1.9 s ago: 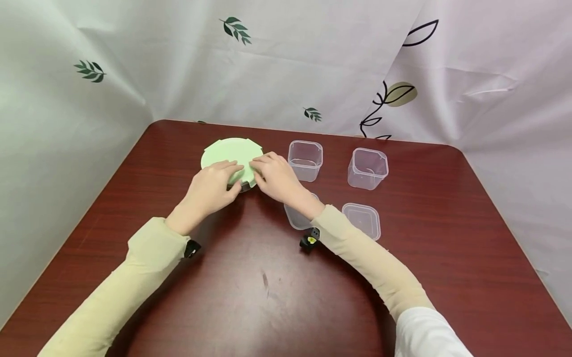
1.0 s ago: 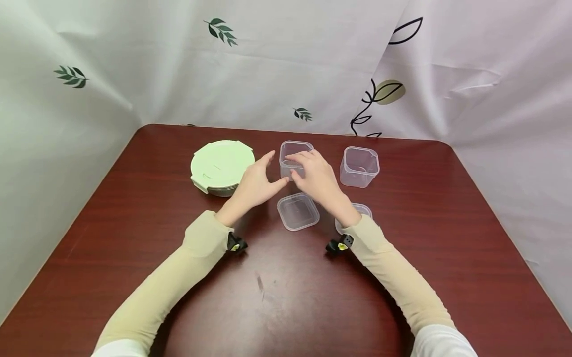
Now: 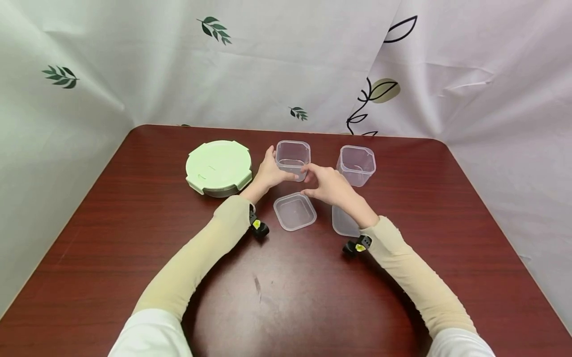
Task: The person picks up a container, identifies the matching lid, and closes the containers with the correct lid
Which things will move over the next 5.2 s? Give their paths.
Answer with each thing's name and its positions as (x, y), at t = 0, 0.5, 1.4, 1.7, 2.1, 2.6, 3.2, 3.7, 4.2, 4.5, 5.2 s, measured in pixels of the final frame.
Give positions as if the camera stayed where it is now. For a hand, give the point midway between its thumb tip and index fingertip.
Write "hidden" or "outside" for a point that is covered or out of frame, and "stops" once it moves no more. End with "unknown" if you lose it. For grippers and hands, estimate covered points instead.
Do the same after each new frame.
clear square plastic container: (293, 160) (293, 160) (295, 163) (295, 164) (294, 165) (293, 167) (292, 168) (293, 171) stops
clear square plastic lid: (295, 211) (295, 211) (301, 209) (303, 207) (305, 205) (309, 203) (312, 178) (301, 163) (295, 170) (294, 171) (293, 165)
left hand: (280, 159) (282, 157) (285, 164) (284, 166) (283, 169) (282, 170) (282, 173) stops
right hand: (297, 184) (293, 200) (299, 202) (303, 196) (307, 190) (314, 190) (326, 173) (317, 165) (305, 177) (302, 182) (298, 178)

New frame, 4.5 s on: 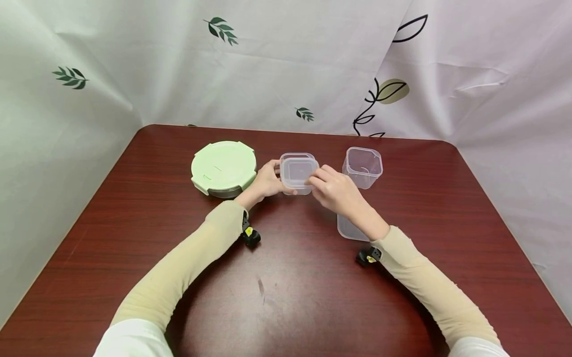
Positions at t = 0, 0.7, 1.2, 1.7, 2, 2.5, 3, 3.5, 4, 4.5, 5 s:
clear square plastic lid: (299, 173) (298, 166) (297, 166) (294, 167) stops
left hand: (286, 177) (286, 177) (286, 177) (285, 176) (286, 177) (286, 177) (286, 177) (285, 176) (283, 174) (279, 171) (274, 177)
right hand: (307, 184) (303, 180) (301, 179) (285, 165) (283, 165) (282, 167) (282, 168) (282, 167) (279, 167) (275, 167) (298, 165)

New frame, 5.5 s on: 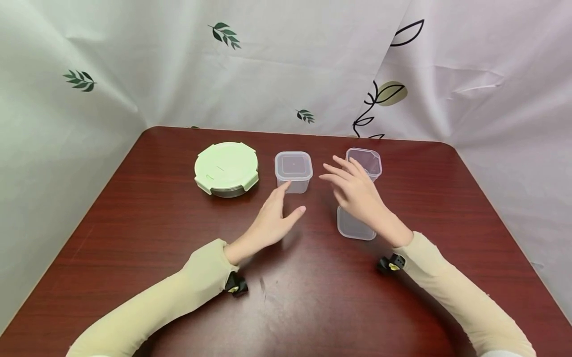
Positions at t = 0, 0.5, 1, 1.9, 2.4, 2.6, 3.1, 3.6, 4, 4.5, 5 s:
clear square plastic container: (363, 167) (363, 167) (363, 167) (360, 169) (353, 174) stops
clear square plastic lid: (356, 223) (356, 223) (356, 223) (356, 223) (356, 223) (356, 223) (356, 223) (356, 223) (358, 219) (362, 217) (364, 199)
left hand: (293, 194) (331, 190) (347, 174) (347, 170) (340, 173) stops
right hand: (326, 180) (365, 174) (378, 166) (370, 168) (364, 172) (362, 174) (362, 183) (360, 206) (357, 214) (366, 207) (371, 193)

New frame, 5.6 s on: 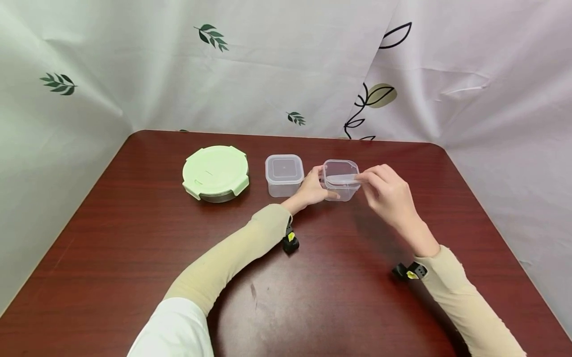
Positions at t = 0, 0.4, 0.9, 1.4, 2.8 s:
right hand: (358, 179) (352, 188) (347, 191) (347, 187) (326, 167)

